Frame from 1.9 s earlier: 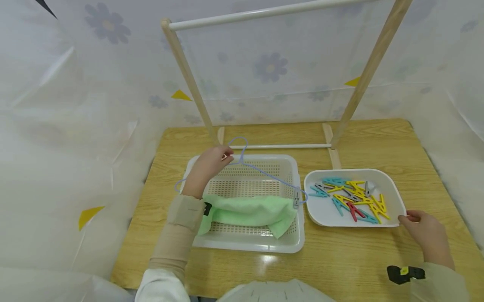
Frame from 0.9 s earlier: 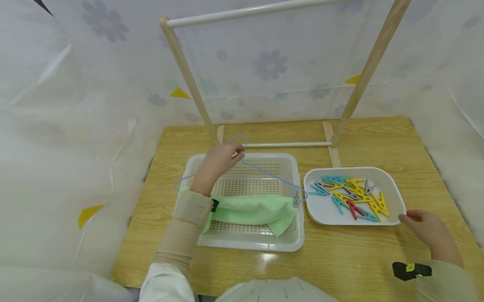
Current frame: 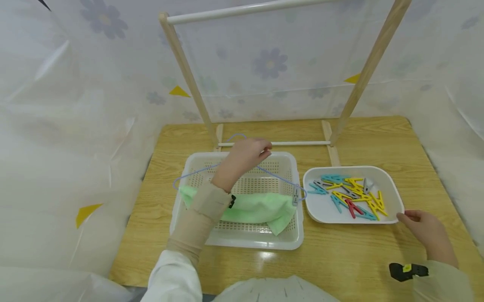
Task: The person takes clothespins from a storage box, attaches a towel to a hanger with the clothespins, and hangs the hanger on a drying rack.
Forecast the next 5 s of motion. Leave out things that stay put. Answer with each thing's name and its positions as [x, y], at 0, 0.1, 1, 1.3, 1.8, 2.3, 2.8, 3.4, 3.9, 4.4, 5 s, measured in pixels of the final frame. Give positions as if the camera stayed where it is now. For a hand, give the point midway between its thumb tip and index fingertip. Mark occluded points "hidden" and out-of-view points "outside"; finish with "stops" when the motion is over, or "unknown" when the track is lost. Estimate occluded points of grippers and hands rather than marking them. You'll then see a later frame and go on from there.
left hand: [274, 152] [277, 152] [302, 162] [308, 168] [317, 176] [328, 184] [335, 192] [341, 197] [352, 206] [360, 215] [357, 213]

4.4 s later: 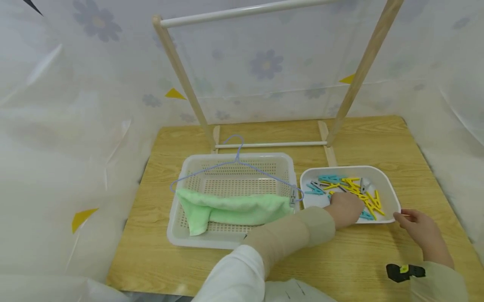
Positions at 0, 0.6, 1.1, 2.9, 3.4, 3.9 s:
left hand: [358, 215] [355, 213] [348, 214] [344, 207] [349, 200] unknown

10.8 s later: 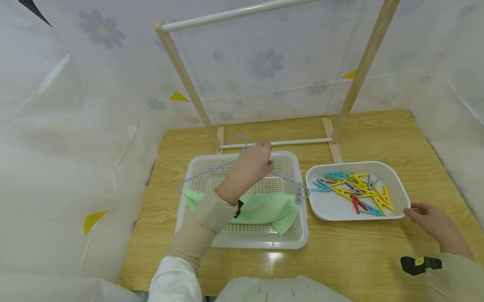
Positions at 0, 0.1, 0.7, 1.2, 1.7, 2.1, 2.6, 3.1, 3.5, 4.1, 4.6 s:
teal clothespin: hidden hidden hidden hidden hidden hidden [244, 159] [240, 159] [236, 160] [229, 161] hidden
left hand: [271, 158] [269, 159] [263, 161] [260, 159] [257, 159] [254, 159] [248, 158] [243, 159] [240, 160] [234, 161] unknown

